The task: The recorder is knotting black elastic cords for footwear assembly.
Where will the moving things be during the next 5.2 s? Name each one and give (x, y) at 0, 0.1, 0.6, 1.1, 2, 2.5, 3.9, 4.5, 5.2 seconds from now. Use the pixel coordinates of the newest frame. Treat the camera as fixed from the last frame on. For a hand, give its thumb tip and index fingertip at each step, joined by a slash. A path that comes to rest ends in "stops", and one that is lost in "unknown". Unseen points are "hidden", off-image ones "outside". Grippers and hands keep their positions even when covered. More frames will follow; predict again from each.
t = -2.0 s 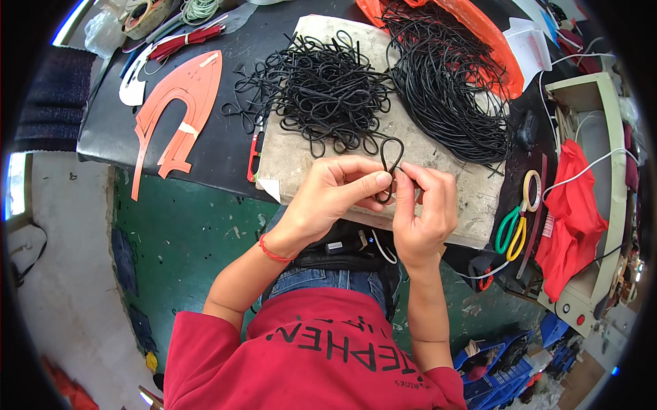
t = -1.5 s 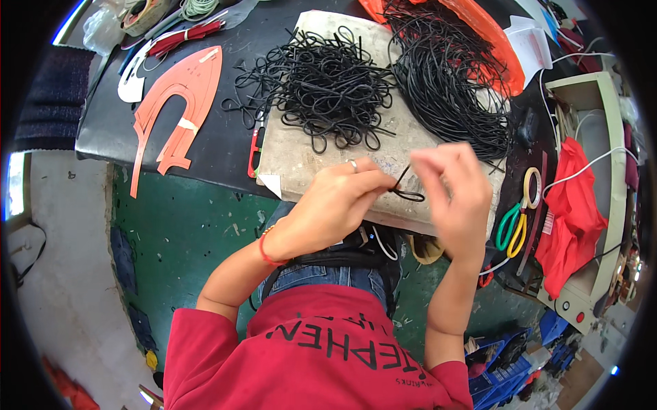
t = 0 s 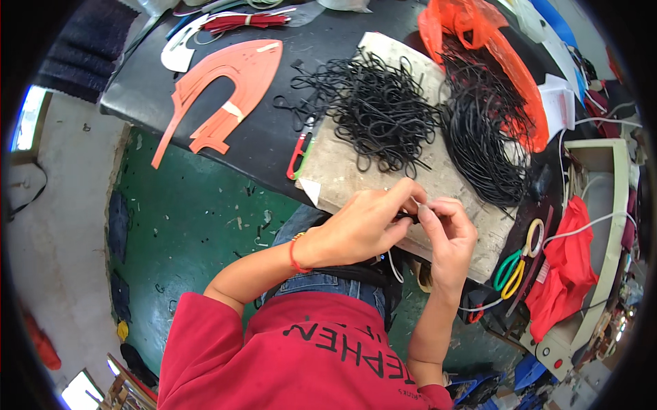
black elastic cord: (411, 215) (411, 218) (419, 222) (420, 216) (425, 226) (424, 225) (424, 214) (428, 197) (425, 220)
left hand: (406, 221)/(418, 195) (402, 225)/(416, 198) (411, 231)/(412, 218) (419, 225)/(413, 225) (419, 239)/(419, 226) (415, 236)/(410, 230) (426, 211)/(422, 219) (419, 195)/(426, 189) (416, 228)/(420, 217)
right hand: (422, 211)/(426, 202) (426, 206)/(428, 206) (435, 202)/(431, 214) (431, 208)/(425, 213) (436, 207)/(436, 215) (431, 215)/(428, 224) (448, 193)/(432, 201) (444, 205)/(436, 203) (435, 196)/(429, 217)

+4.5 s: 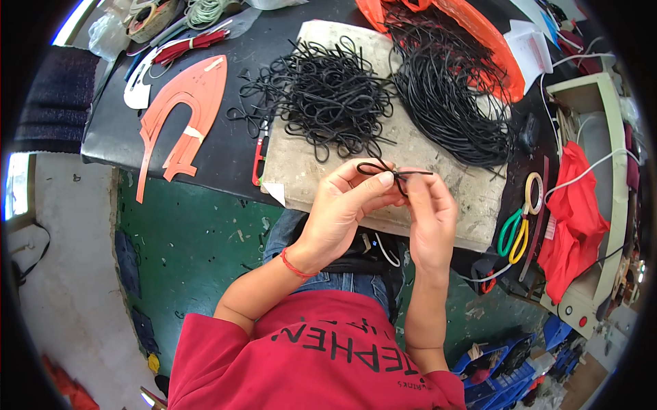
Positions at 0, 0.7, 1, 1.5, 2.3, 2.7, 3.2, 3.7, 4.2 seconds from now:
black elastic cord: (393, 174) (400, 199) (389, 185) hidden hidden hidden hidden hidden hidden
black elastic cord: hidden hidden hidden hidden (441, 183) (416, 187) (391, 154) (359, 163) (379, 170)
left hand: (382, 174)/(390, 166) (391, 209)/(394, 196) (366, 168)/(386, 178) (352, 157)/(351, 147) (416, 186)/(429, 172) (383, 201)/(388, 199) (386, 180)/(392, 172) (361, 148)/(370, 147) (375, 177)/(375, 175)
right hand: (413, 179)/(405, 178) (405, 171)/(404, 194) (439, 173)/(400, 173) (401, 171)/(402, 160) (455, 195)/(463, 183) (474, 176)/(482, 168) (420, 173)/(426, 164) (406, 190)/(408, 173) (418, 196)/(417, 180)

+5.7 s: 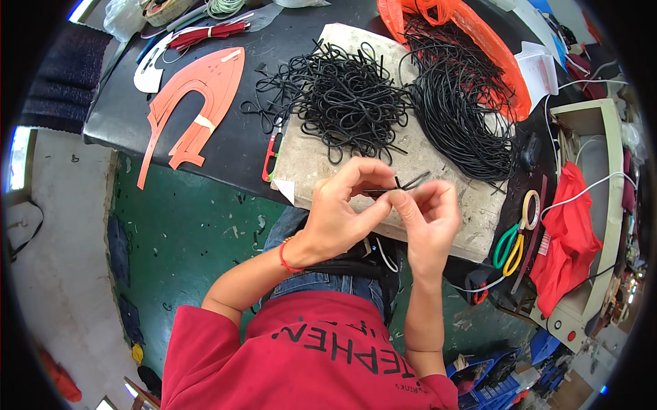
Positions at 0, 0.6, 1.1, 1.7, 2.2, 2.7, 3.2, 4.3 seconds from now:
black elastic cord: (396, 189) (397, 208) (410, 209) (411, 198) (401, 180) (404, 213) (406, 183) hidden
pile of knotted black cords: (342, 98) (342, 98) (342, 98) (342, 98) (342, 98) (342, 98) (342, 98) (335, 86)
left hand: (386, 198)/(386, 171) (392, 216)/(391, 203) (399, 220)/(400, 222) (404, 206)/(401, 204) (404, 180)/(411, 177) (411, 206)/(408, 218) (398, 184)/(405, 180) (376, 141)/(390, 109)
right hand: (397, 192)/(407, 194) (406, 187)/(403, 200) (437, 180)/(428, 205) (424, 179)/(420, 201) (422, 181)/(411, 186) (431, 184)/(416, 196) (440, 171)/(420, 168) (451, 116)/(459, 106)

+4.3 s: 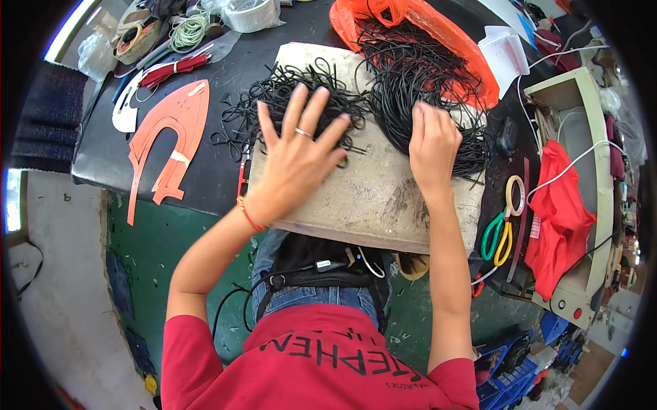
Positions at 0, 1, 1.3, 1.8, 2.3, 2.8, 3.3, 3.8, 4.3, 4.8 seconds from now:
black elastic cord: hidden (354, 196) (356, 174) (355, 169) (347, 177) (348, 181) (357, 180) (357, 184) (354, 208) (359, 214)
pile of knotted black cords: (293, 106) (265, 91) stops
left hand: (339, 153)/(348, 120) (339, 208)/(344, 199) (352, 196)/(362, 192) (349, 178)/(363, 171) (337, 176)/(346, 176) (340, 186)/(341, 186) (349, 191)/(358, 177) (351, 194)/(351, 177) (349, 215)/(348, 191) (352, 226)/(351, 214)
right hand: (414, 116)/(422, 104) (377, 196)/(378, 184) (391, 177)/(396, 171) (371, 195)/(367, 178) (377, 190)/(378, 179) (388, 202)/(386, 192) (373, 211)/(364, 197) (363, 194)/(367, 198) (361, 195)/(365, 190) (369, 185)/(369, 197)

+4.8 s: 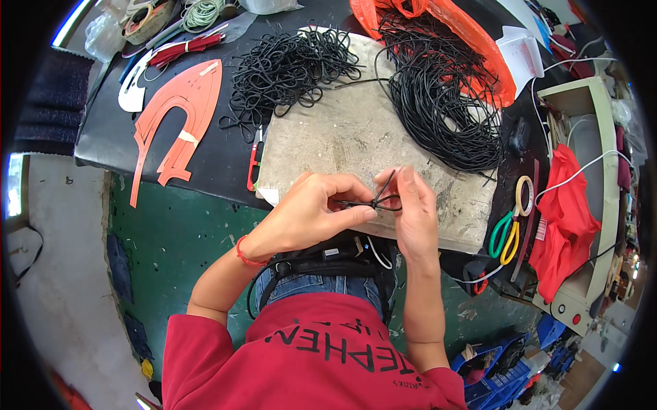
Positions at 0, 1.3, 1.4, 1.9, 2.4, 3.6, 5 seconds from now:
black elastic cord: (376, 203) (381, 179) (382, 180) (382, 184) (383, 195) hidden hidden
black elastic cord: hidden hidden hidden hidden hidden (398, 183) (383, 177)
left hand: (369, 215)/(368, 203) (375, 182)/(373, 187) (375, 180)/(372, 186) (381, 176)/(387, 175) (380, 188)/(384, 194) (377, 190)/(381, 185) (371, 179)/(389, 178)
right hand: (388, 175)/(387, 186) (389, 194)/(384, 184) (391, 197)/(385, 186) (407, 171)/(401, 159) (405, 172)/(395, 174) (417, 195)/(422, 171) (395, 196)/(388, 183)

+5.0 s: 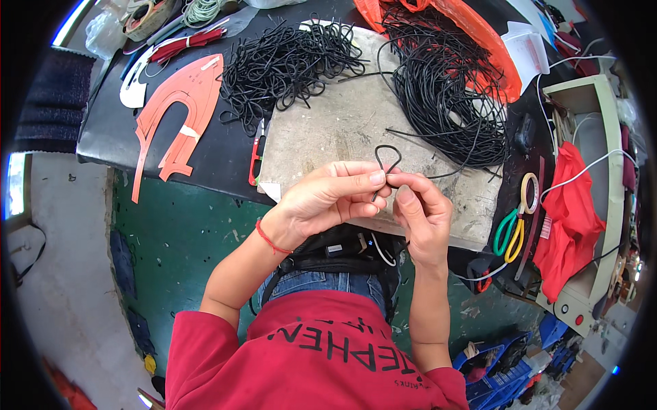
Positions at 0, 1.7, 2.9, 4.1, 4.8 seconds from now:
black elastic cord: (386, 172) (386, 165) (374, 194) (384, 177) (384, 174)
left hand: (374, 174)/(392, 174) (378, 174)/(381, 160) (368, 198)/(380, 163) (382, 189)/(384, 183) (376, 180)/(375, 184)
right hand: (399, 192)/(391, 179) (392, 190)/(391, 182) (385, 179)/(385, 174) (397, 163)/(392, 182) (390, 189)/(384, 181)

